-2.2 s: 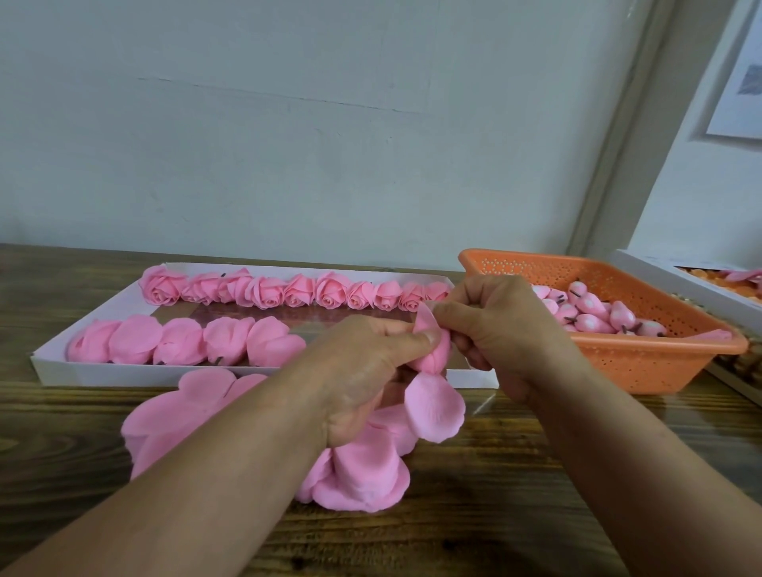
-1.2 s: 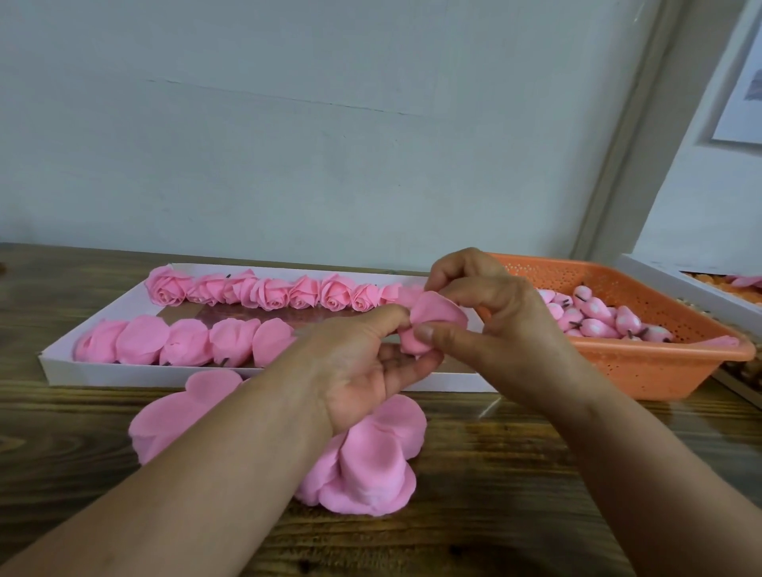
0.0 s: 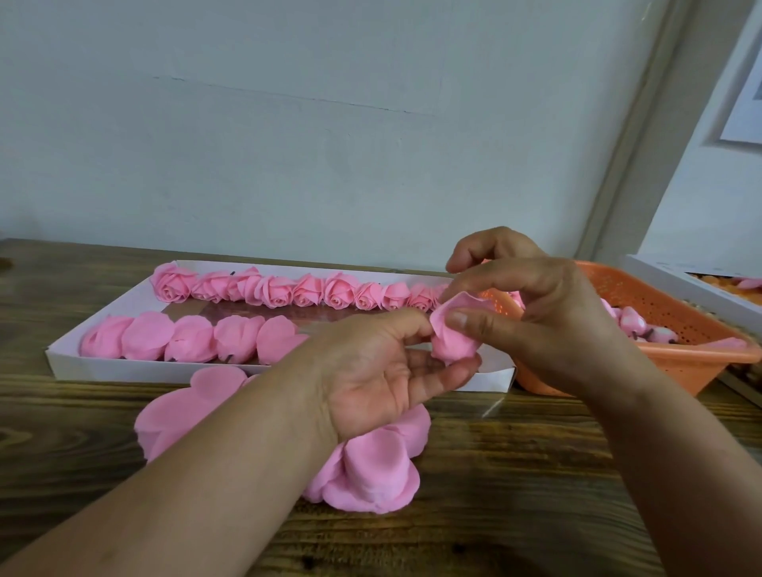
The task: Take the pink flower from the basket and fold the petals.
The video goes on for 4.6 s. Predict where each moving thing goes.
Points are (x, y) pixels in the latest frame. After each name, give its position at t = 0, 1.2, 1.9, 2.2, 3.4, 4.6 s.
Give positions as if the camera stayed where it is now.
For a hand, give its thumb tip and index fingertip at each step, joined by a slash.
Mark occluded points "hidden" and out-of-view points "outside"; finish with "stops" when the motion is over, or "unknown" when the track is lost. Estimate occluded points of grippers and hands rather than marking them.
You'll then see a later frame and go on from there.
pink foam rose: (456, 328) (448, 308) (456, 309) (438, 296) (425, 291) (377, 291)
left hand: (452, 336)/(474, 331) (443, 311)/(467, 321) (446, 307)/(465, 313) (429, 296)/(451, 300) (427, 294)/(445, 291) (424, 265)/(453, 270)
right hand: (438, 321)/(436, 306) (496, 279)/(501, 292) (458, 262)/(484, 292) (473, 265)/(484, 279) (440, 298)/(456, 269) (397, 331)/(394, 315)

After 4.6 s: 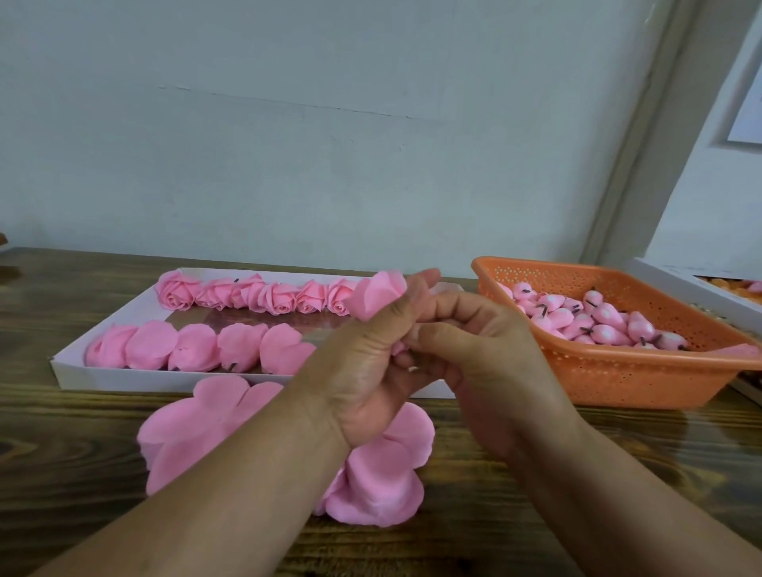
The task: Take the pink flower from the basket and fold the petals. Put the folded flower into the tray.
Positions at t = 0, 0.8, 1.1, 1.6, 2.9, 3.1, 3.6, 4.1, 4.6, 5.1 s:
pink foam rose: (379, 301) (384, 308) (349, 269) (352, 308) (332, 372) (332, 371) (327, 341) stops
pink five-petal sheet: (387, 443) (387, 443) (387, 443) (387, 443) (387, 443) (387, 443) (387, 443) (387, 443) (364, 421) (364, 424)
left hand: (426, 275)/(456, 278) (422, 274)/(428, 323) (376, 238)/(371, 283) (381, 310)/(352, 326) (340, 347)/(337, 346) (345, 348)/(334, 343) (373, 347)/(363, 348) (369, 386)/(353, 385) (387, 391)/(404, 389) (375, 394)/(374, 394)
right hand: (400, 341)/(396, 325) (380, 356)/(401, 361) (432, 312)/(440, 304) (452, 307)/(463, 294) (491, 279)/(496, 270) (532, 266)/(539, 258) (578, 349)/(570, 345) (570, 345)/(562, 346) (567, 342)/(567, 346) (560, 350)/(559, 352)

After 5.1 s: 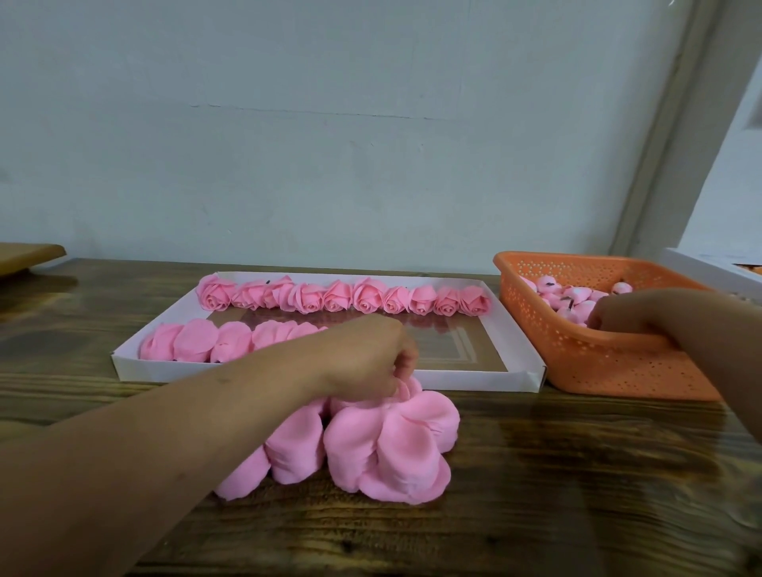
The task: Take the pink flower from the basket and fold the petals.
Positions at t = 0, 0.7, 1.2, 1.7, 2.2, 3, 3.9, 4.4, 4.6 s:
pink flower bud: hidden (594, 252) (461, 282) (460, 297) (462, 291) (433, 322) (440, 338) (428, 334) (431, 337)
pink five-petal sheet: (392, 406) (410, 346) (418, 337) (422, 349) (418, 349) (418, 357) (427, 365) (417, 366) (419, 368)
left hand: (402, 384)/(400, 383) (400, 321)/(410, 319) (407, 336)/(431, 328) (383, 326)/(421, 335) (395, 319)/(419, 329) (392, 314)/(424, 328) (430, 368)/(440, 351) (421, 347)/(427, 340) (425, 347)/(436, 341)
right hand: (587, 342)/(586, 344) (588, 259)/(603, 267) (466, 305)/(448, 287) (458, 322)/(434, 289) (452, 313)/(451, 266) (429, 348)/(424, 318) (433, 350)/(434, 335) (425, 345)/(427, 317) (446, 334)/(429, 332)

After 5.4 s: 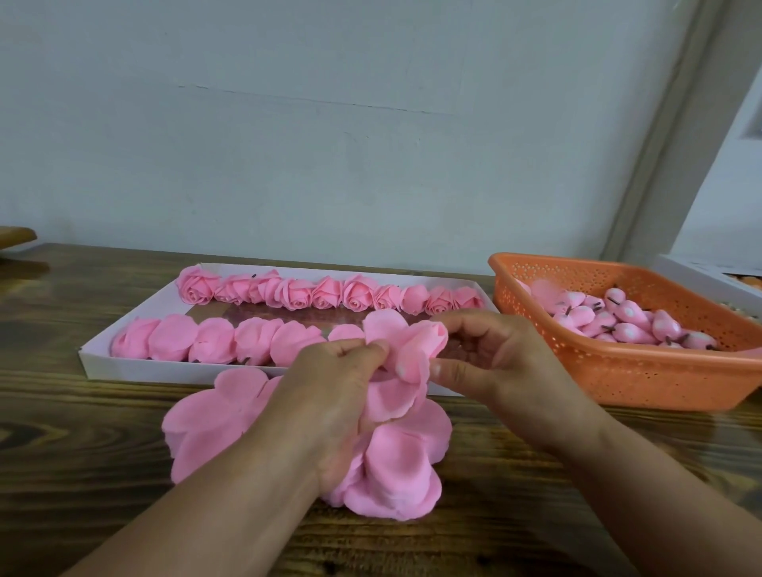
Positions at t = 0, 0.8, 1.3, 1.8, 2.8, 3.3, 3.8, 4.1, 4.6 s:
pink flower bud: (421, 349) (429, 372) (433, 351) (425, 368) (439, 354) (439, 354) (436, 346) (434, 356) (440, 363)
pink five-petal sheet: (395, 371) (414, 404) (411, 372) (410, 389) (424, 381) (421, 378) (426, 373) (423, 380) (439, 392)
left hand: (389, 345)/(403, 352) (419, 375)/(433, 402) (404, 349)/(423, 358) (418, 353)/(426, 347) (438, 365)/(426, 370) (433, 375)/(440, 363) (422, 355)/(428, 343) (404, 341)/(425, 334) (432, 379)/(455, 388)
right hand: (418, 366)/(409, 342) (429, 398)/(413, 368) (436, 366)/(428, 341) (426, 384)/(417, 358) (444, 369)/(431, 346) (444, 363)/(434, 344) (422, 363)/(427, 349) (425, 370)/(419, 361) (432, 366)/(424, 349)

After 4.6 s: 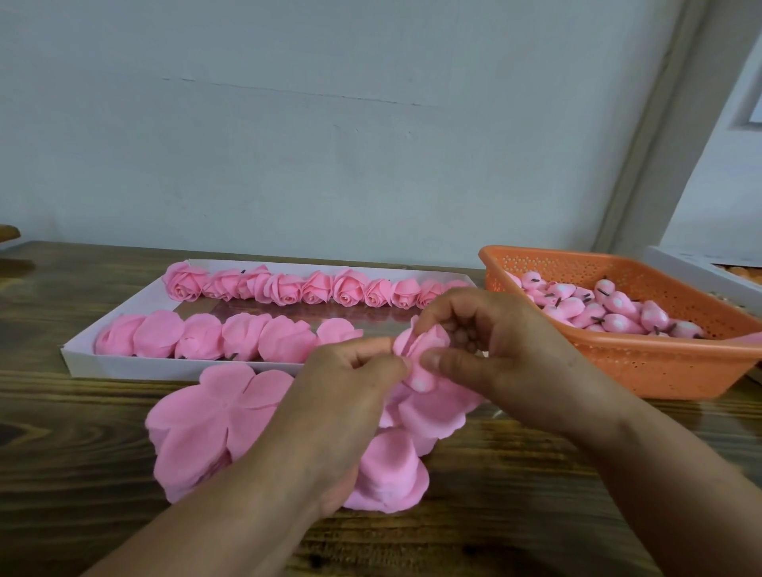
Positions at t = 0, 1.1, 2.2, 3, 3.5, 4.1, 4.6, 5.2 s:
pink flower bud: (425, 355) (431, 355) (430, 346) (419, 348) (422, 354) (421, 352) (409, 344) (400, 334)
pink five-petal sheet: (424, 383) (423, 392) (424, 364) (430, 384) (429, 385) (425, 382) (411, 368) (399, 358)
left hand: (418, 370)/(441, 380) (431, 385)/(446, 385) (396, 360)/(424, 355) (429, 359)/(452, 370) (420, 354)/(442, 377) (422, 362)/(441, 360) (412, 351)/(421, 362) (411, 363)/(423, 350)
right hand: (417, 357)/(409, 340) (420, 369)/(423, 341) (431, 323)/(436, 338) (418, 336)/(421, 350) (413, 338)/(411, 333) (414, 327)/(431, 345) (414, 307)/(440, 325) (397, 364)/(411, 365)

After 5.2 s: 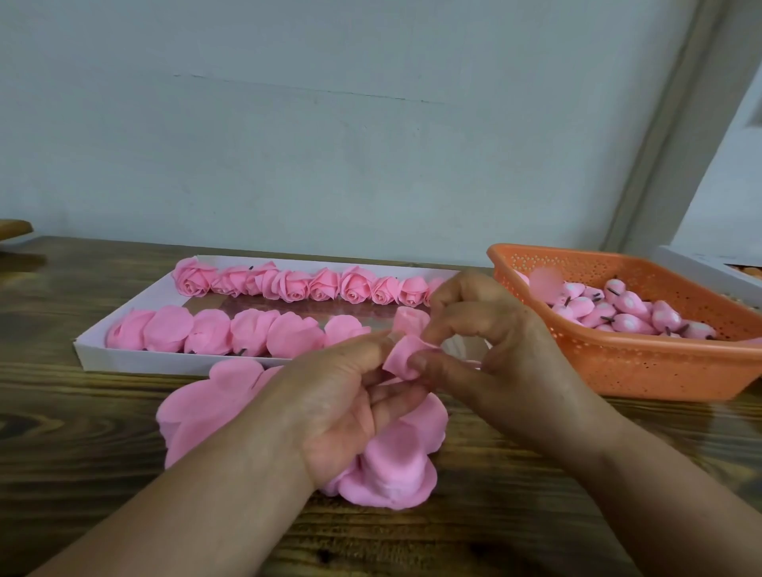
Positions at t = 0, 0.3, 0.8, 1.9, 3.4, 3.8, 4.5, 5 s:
pink flower bud: (410, 332) (414, 339) (418, 346) (443, 350) (435, 335) (416, 320) (411, 324) (407, 327)
pink five-petal sheet: (408, 356) (414, 357) (419, 364) (441, 369) (435, 355) (420, 344) (415, 342) (413, 348)
left hand: (420, 361)/(432, 348) (419, 363)/(437, 352) (434, 386)/(443, 368) (432, 350)/(461, 363) (430, 350)/(458, 357) (418, 331)/(446, 333) (411, 323)/(441, 321) (413, 333)/(436, 336)
right hand: (406, 361)/(421, 363) (417, 352)/(440, 355) (417, 355)/(424, 352) (438, 359)/(413, 306) (486, 284)/(479, 294) (424, 373)/(431, 327) (410, 367)/(415, 327) (406, 371)/(405, 364)

